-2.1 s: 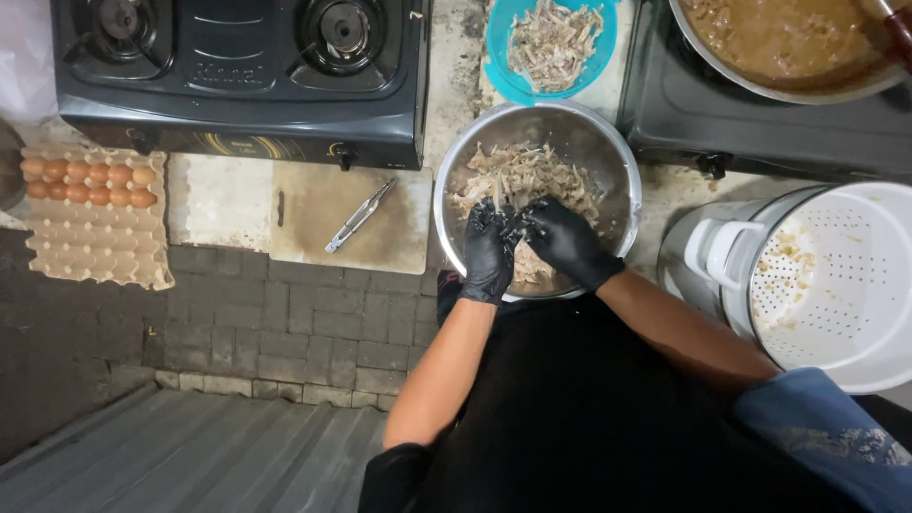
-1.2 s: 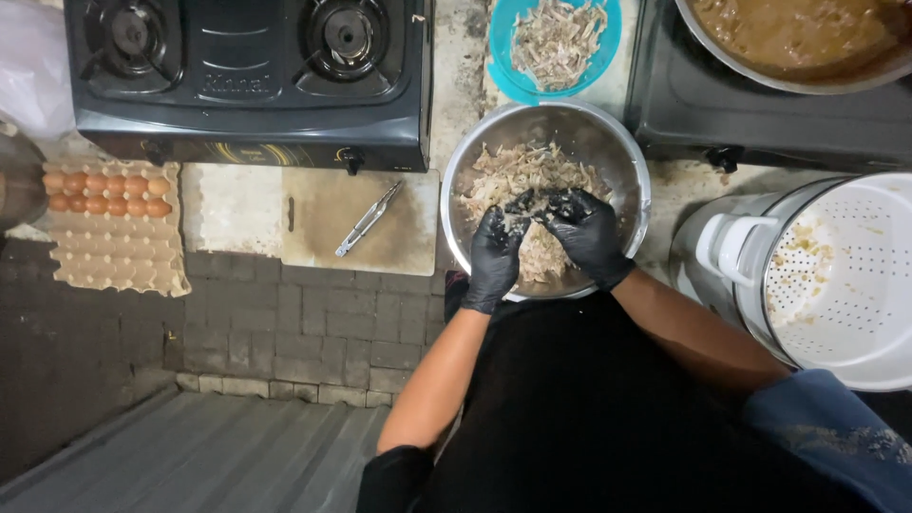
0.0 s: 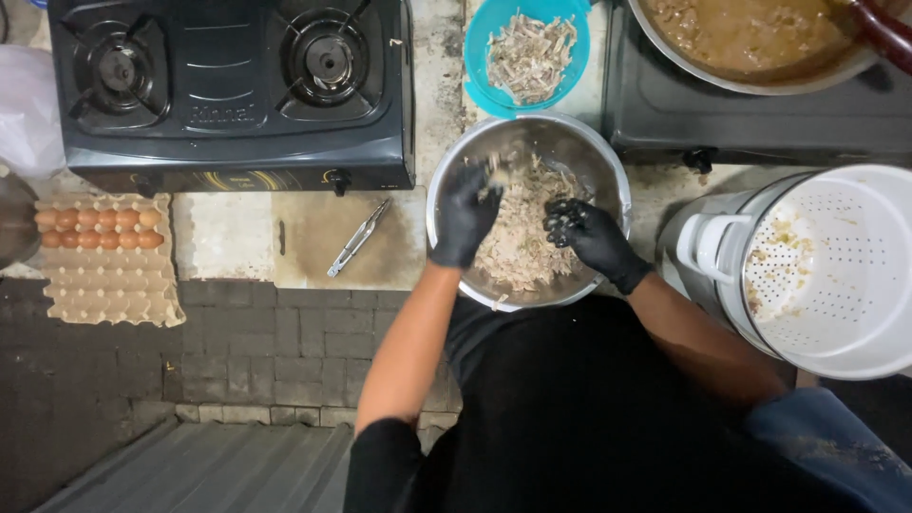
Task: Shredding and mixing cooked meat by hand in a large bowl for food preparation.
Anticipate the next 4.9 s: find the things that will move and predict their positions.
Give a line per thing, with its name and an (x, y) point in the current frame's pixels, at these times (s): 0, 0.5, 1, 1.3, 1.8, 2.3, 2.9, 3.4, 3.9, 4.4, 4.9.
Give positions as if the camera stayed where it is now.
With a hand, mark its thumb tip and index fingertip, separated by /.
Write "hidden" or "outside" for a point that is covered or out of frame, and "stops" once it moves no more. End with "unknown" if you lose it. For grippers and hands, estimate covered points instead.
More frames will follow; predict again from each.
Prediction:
shredded cooked meat: (524, 225) (523, 209) (516, 214) (521, 216) (525, 220) (530, 213) (525, 208) (526, 208) (529, 208) (528, 211) (539, 207)
left hand: (504, 181)/(498, 165) (492, 206)/(486, 181) (460, 217)/(461, 207) (477, 179)/(479, 168) (478, 182)/(473, 181) (532, 223)/(532, 211) (534, 247)/(538, 233) (531, 251)/(535, 235) (533, 249)/(533, 235) (519, 252)/(526, 245) (528, 260)/(528, 253)
right hand: (549, 226)/(545, 210) (498, 304)/(491, 282) (538, 273)/(534, 244) (551, 238)/(559, 227) (550, 232)/(546, 219) (554, 217)/(557, 186) (549, 234)/(539, 223) (551, 219)/(550, 208) (547, 236)/(546, 218) (562, 228)/(560, 216) (540, 259)/(538, 248)

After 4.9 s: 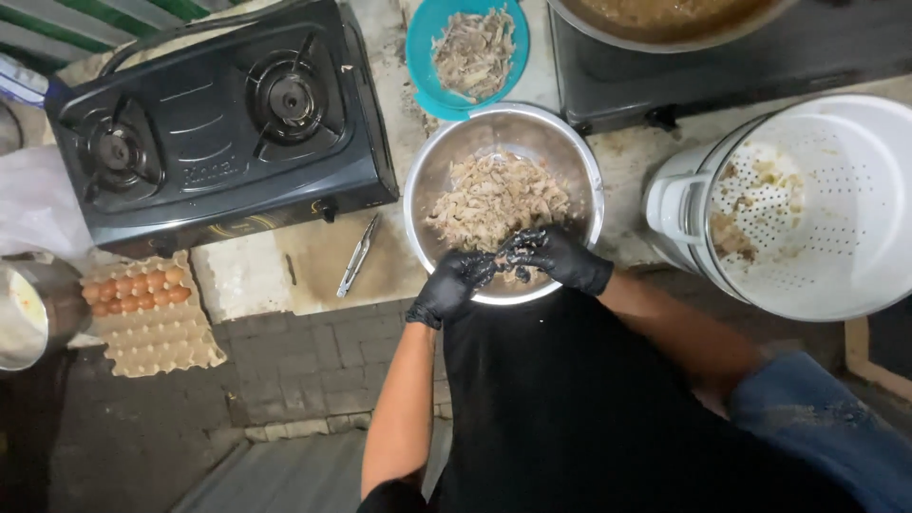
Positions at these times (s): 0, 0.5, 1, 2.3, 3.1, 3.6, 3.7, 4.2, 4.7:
shredded cooked meat: (499, 207) (493, 211) (489, 209) (482, 188) (506, 213) (497, 217) stops
left hand: (496, 261)/(497, 252) (455, 216)/(467, 204) (511, 207)/(514, 187) (488, 229)/(482, 222) (507, 234)/(500, 234) (487, 222)/(485, 225) (488, 225)/(477, 229) (497, 244)/(462, 205) (482, 213)/(467, 191)
right hand: (510, 256)/(507, 245) (524, 222)/(523, 203) (517, 216)/(529, 191) (492, 223)/(496, 204) (527, 230)/(533, 215) (535, 236)/(532, 200) (548, 248)/(542, 214) (523, 247)/(530, 223) (512, 244)/(507, 211)

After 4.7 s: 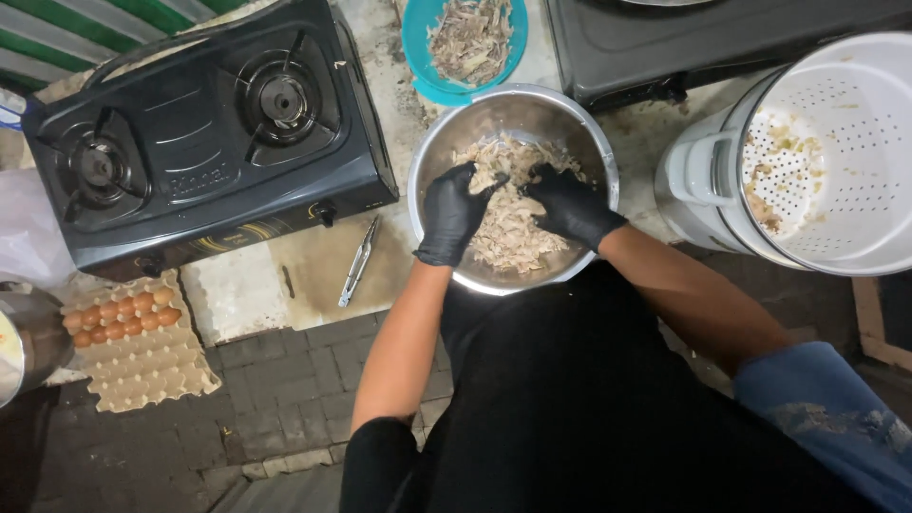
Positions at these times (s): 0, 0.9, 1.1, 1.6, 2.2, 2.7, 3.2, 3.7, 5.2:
left hand: (500, 189)/(482, 168) (486, 191)/(480, 170) (479, 189)/(471, 182) (501, 220)/(494, 190) (487, 198)/(474, 191) (535, 177)/(530, 149) (547, 174)/(541, 155) (533, 201)/(522, 188) (477, 233)/(469, 201)
right hand: (530, 225)/(522, 191) (513, 205)/(497, 164) (518, 209)/(503, 180) (553, 187)/(553, 154) (554, 177)/(556, 155) (560, 196)/(562, 177) (548, 203)/(553, 189) (543, 208)/(544, 181) (524, 244)/(521, 211)

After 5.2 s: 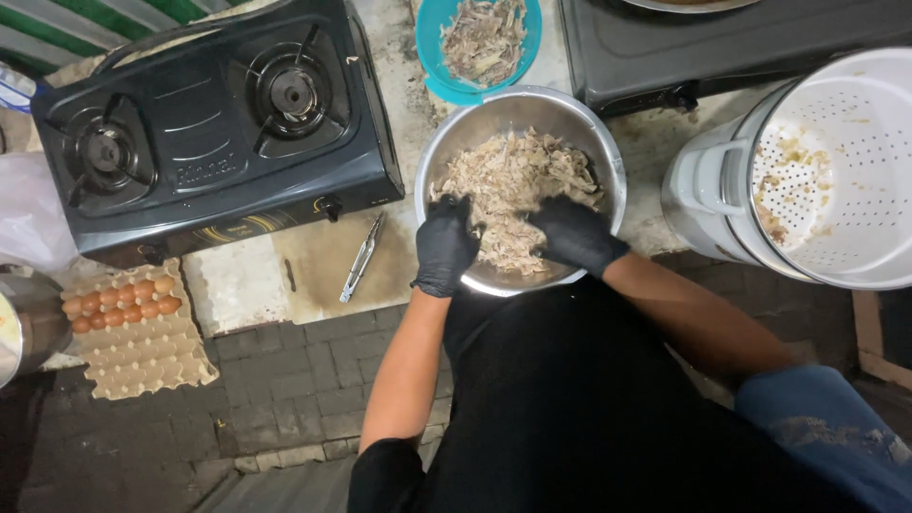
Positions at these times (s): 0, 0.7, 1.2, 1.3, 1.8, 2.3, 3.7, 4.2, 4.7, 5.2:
left hand: (484, 234)/(477, 202) (519, 248)/(511, 231) (510, 244)/(505, 235) (508, 246)/(503, 235) (506, 250)/(504, 234) (509, 259)/(508, 236) (487, 230)/(497, 219) (451, 60)/(472, 45) (509, 228)/(452, 181) (485, 208)/(472, 193)
right hand: (530, 246)/(528, 214) (547, 226)/(546, 214) (529, 239)/(530, 223) (525, 236)/(529, 222) (523, 239)/(523, 230) (528, 241)/(528, 234) (534, 254)/(546, 245) (541, 230)/(537, 215) (486, 173)/(485, 149) (501, 169)/(504, 161)

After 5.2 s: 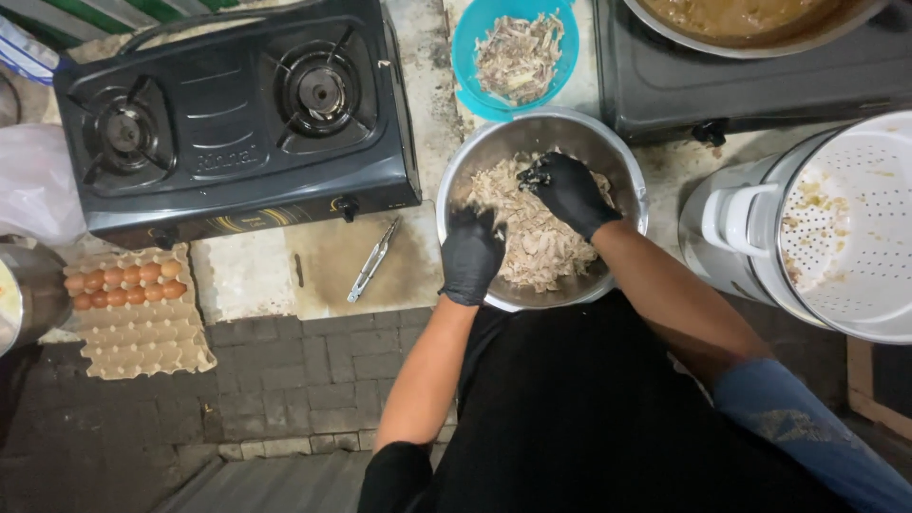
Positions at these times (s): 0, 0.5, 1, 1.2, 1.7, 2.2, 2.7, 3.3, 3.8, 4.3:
left hand: (509, 225)/(497, 209) (530, 218)/(529, 209) (531, 227)/(532, 216) (511, 134)/(509, 126) (468, 150)/(478, 140) (487, 218)/(478, 208) (530, 219)/(521, 206) (515, 234)/(512, 229) (535, 243)/(489, 201) (551, 220)/(534, 188)
right hand: (528, 188)/(531, 179) (543, 206)/(543, 211) (552, 222)/(549, 221) (557, 228)/(553, 215) (538, 212)/(539, 194) (492, 196)/(494, 178) (530, 217)/(529, 191) (557, 230)/(557, 218) (546, 236)/(578, 191) (565, 212)/(564, 176)

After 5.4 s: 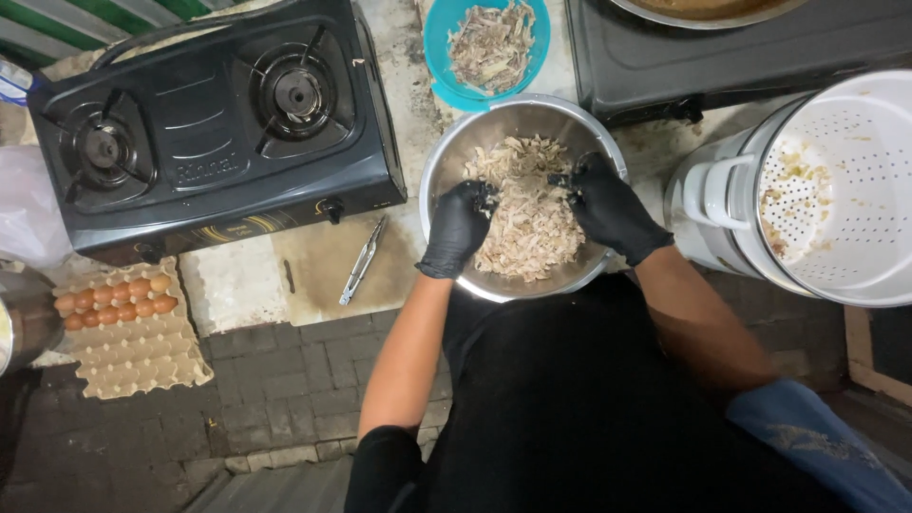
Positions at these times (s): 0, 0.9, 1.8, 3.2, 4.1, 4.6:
left hand: (490, 208)/(497, 196) (495, 241)/(475, 206) (507, 220)/(499, 182) (510, 212)/(512, 193) (516, 194)/(522, 185) (494, 210)/(502, 197)
right hand: (565, 196)/(564, 185) (575, 197)/(577, 177) (546, 192)/(551, 162) (536, 241)/(539, 217) (531, 190)/(536, 170) (531, 200)/(541, 182)

